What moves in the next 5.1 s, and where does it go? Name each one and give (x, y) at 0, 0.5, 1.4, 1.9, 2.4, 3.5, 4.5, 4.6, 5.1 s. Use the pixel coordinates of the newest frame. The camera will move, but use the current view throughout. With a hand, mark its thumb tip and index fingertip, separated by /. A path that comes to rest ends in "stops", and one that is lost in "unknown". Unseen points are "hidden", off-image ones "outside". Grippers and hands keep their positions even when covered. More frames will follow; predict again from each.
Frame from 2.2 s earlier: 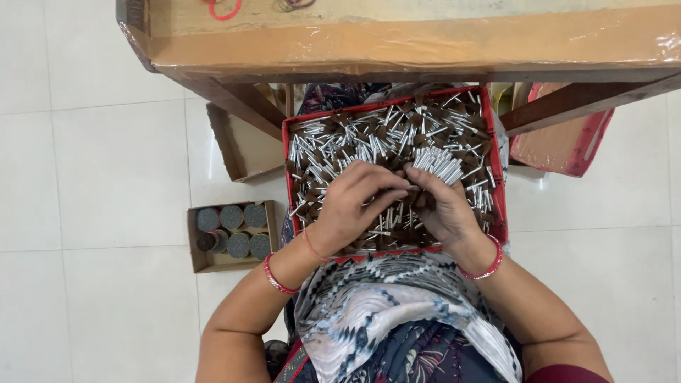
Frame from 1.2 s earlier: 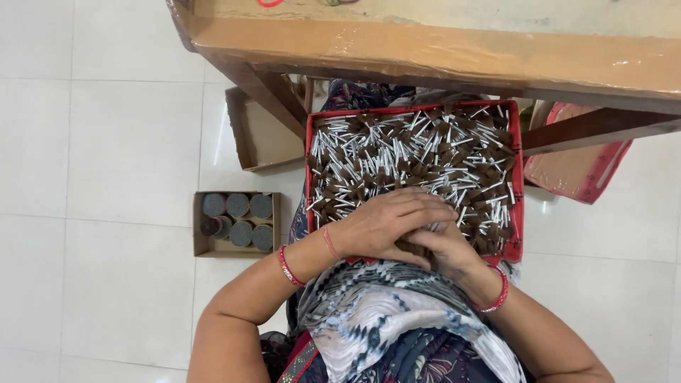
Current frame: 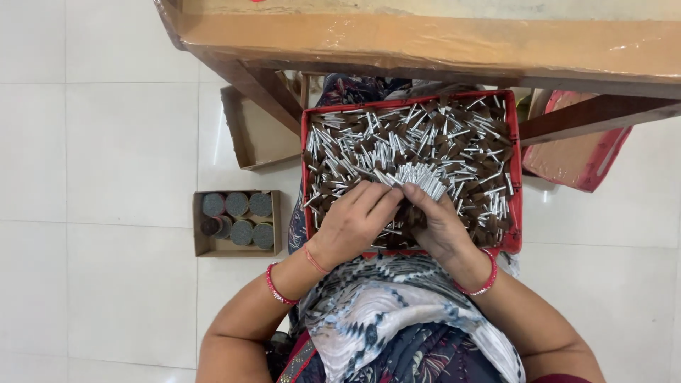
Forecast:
bundle of small brown brush heads with silver ferrules: (419, 188) (427, 192) (422, 194) (418, 207) (399, 216) (422, 203) (461, 173) (446, 179) (424, 202)
left hand: (391, 210)/(397, 192) (388, 223)/(404, 208) (402, 188)/(410, 176) (417, 241)/(436, 175) (412, 196)/(420, 189) (413, 234)/(447, 182) (410, 182)/(405, 174) (415, 185)/(412, 175) (413, 226)/(441, 173)
right hand: (410, 188)/(407, 178) (414, 198)/(410, 187) (407, 203)/(402, 185) (399, 221)/(397, 191) (383, 240)/(384, 218) (405, 208)/(402, 186) (455, 169)/(439, 163) (438, 178)/(422, 169) (404, 208)/(403, 181)

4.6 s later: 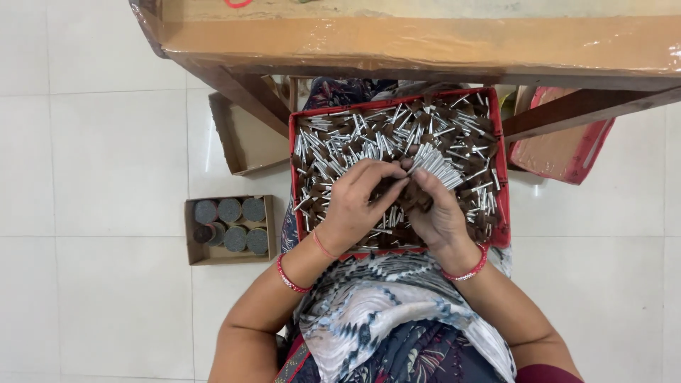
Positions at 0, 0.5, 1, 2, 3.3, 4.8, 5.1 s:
bundle of small brown brush heads with silver ferrules: (432, 174) (412, 198) (408, 213) (426, 195) (405, 191) (423, 176) (408, 183)
left hand: (400, 182)/(396, 172) (402, 223)/(425, 169) (400, 239)/(425, 195) (310, 167)/(288, 146) (294, 166)/(306, 151) (363, 192)/(366, 178) (376, 190)/(378, 181)
right hand: (424, 174)/(409, 166) (392, 206)/(390, 178) (394, 217)/(389, 197) (409, 206)/(411, 181) (390, 199)/(388, 187) (410, 180)/(408, 164) (396, 194)/(393, 174)

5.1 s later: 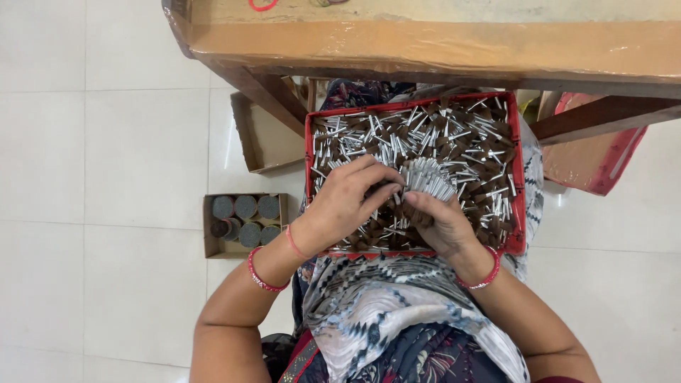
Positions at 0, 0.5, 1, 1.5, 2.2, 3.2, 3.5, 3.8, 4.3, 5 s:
bundle of small brown brush heads with silver ferrules: (426, 186) (424, 198) (420, 222) (418, 202) (416, 191) (433, 187) (425, 181) (433, 182) (428, 185) (421, 220)
left hand: (395, 191)/(397, 182) (411, 226)/(432, 169) (410, 244)/(437, 204) (315, 139)/(320, 127) (357, 181)/(355, 160) (356, 147)/(356, 134) (397, 200)/(396, 174) (382, 189)/(384, 174) (393, 217)/(405, 203) (414, 248)/(438, 207)
right hand: (413, 197)/(411, 177) (408, 207)/(407, 186) (405, 225)/(401, 196) (403, 219)/(407, 194) (399, 197)/(398, 184) (414, 194)/(415, 181) (407, 186)/(410, 171) (424, 185)/(416, 182) (421, 192)/(412, 185) (402, 226)/(398, 200)

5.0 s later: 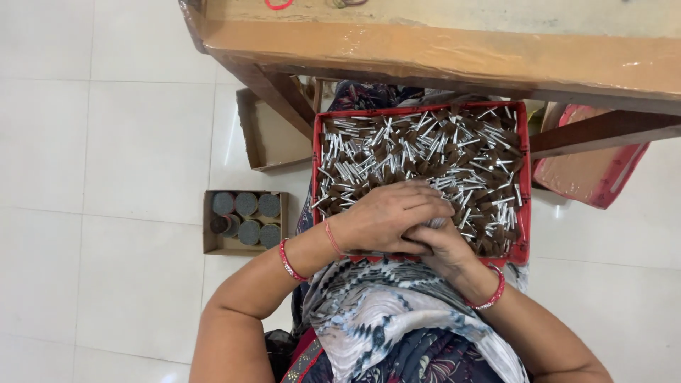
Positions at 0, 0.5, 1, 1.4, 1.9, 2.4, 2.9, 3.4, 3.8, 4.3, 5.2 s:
bundle of small brown brush heads with silver ferrules: (430, 223) (433, 204) (435, 200) (430, 192) (439, 195) (444, 193) (427, 190) (433, 192) (434, 200) (429, 216) (477, 178)
left hand: (423, 251)/(450, 212) (331, 138)/(337, 122) (333, 140)/(336, 135) (399, 210)/(402, 187) (363, 136)/(372, 122) (357, 140)/(363, 132) (396, 215)/(413, 199) (396, 223)/(413, 209) (425, 237)/(436, 167) (422, 245)/(461, 187) outside
right hand: (410, 229)/(406, 203) (414, 222)/(420, 196) (419, 215)/(423, 191) (410, 200)/(416, 181) (419, 206)/(423, 192) (424, 203)/(428, 185) (423, 192)/(418, 190) (424, 199)/(418, 196) (421, 205)/(417, 189) (412, 219)/(409, 194) (445, 194)/(459, 163)

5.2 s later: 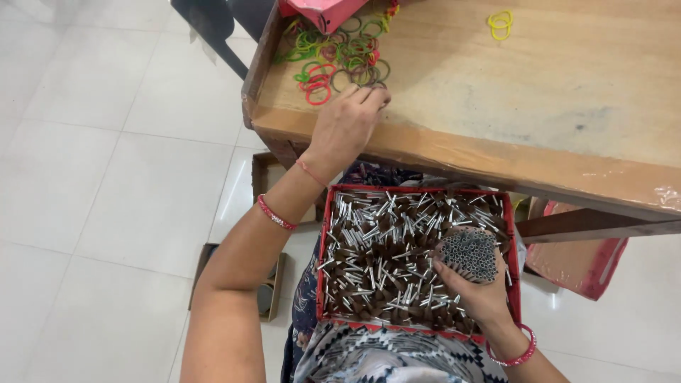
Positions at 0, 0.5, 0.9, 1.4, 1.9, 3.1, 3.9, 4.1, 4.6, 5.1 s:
bundle of small brown brush heads with silver ferrules: (468, 256) (496, 128) (471, 167) (454, 237) (436, 247) (489, 221) (518, 62) (520, 57) (553, 67) (552, 20)
brown rubber band: (375, 89) (404, 91) (416, 172) hidden hidden hidden hidden hidden hidden hidden
left hand: (382, 112)/(387, 99) (403, 84)/(400, 71) (394, 158)/(397, 159) (403, 253)/(406, 207) (445, 281)/(437, 210) (475, 270)/(525, 206) (492, 98)/(495, 33) (489, 93)/(491, 29) (589, 67)/(594, 30) (557, 60)/outside
right hand: (441, 269)/(453, 242) (461, 137)/(484, 100) (448, 185)/(456, 143) (427, 256)/(447, 214) (418, 262)/(440, 224) (458, 234)/(463, 193) (532, 95)/(530, 42) (526, 95)/(526, 66) (557, 110)/(583, 58) (589, 93)/(605, 65)

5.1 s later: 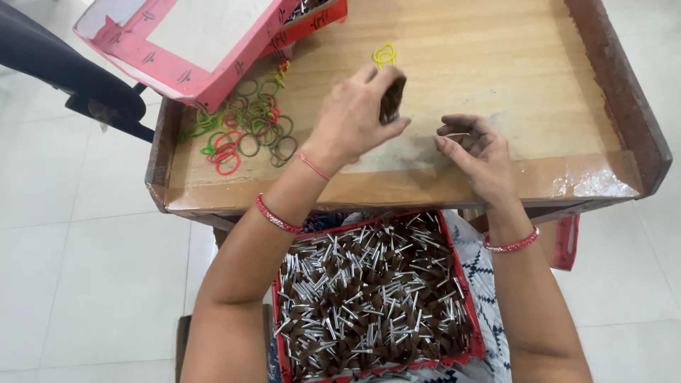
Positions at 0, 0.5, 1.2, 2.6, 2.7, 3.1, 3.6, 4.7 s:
bundle of small brown brush heads with silver ferrules: (389, 100) (391, 108) (396, 119) (412, 128) (438, 124) (429, 123) (381, 113) (361, 82)
single brush head with silver ferrule: hidden (400, 146) (400, 146) (400, 146) (400, 146) (400, 146) (400, 146) (388, 137)
single brush head with silver ferrule: (459, 135) (460, 137) (455, 138) hidden hidden hidden (410, 104) hidden
left hand: (405, 125)/(397, 82) (400, 133)/(403, 89) (424, 106)/(413, 75) (408, 107)/(405, 103) (434, 112)/(434, 106) (436, 123)/(433, 106) (386, 108)/(381, 99) (374, 98)/(368, 62)
right hand: (442, 141)/(446, 120) (442, 143)/(448, 123) (437, 144)/(443, 126) (405, 126)/(411, 123) (425, 125)/(440, 122) (444, 128)/(448, 119) (395, 114)/(399, 103) (399, 149)/(393, 136)

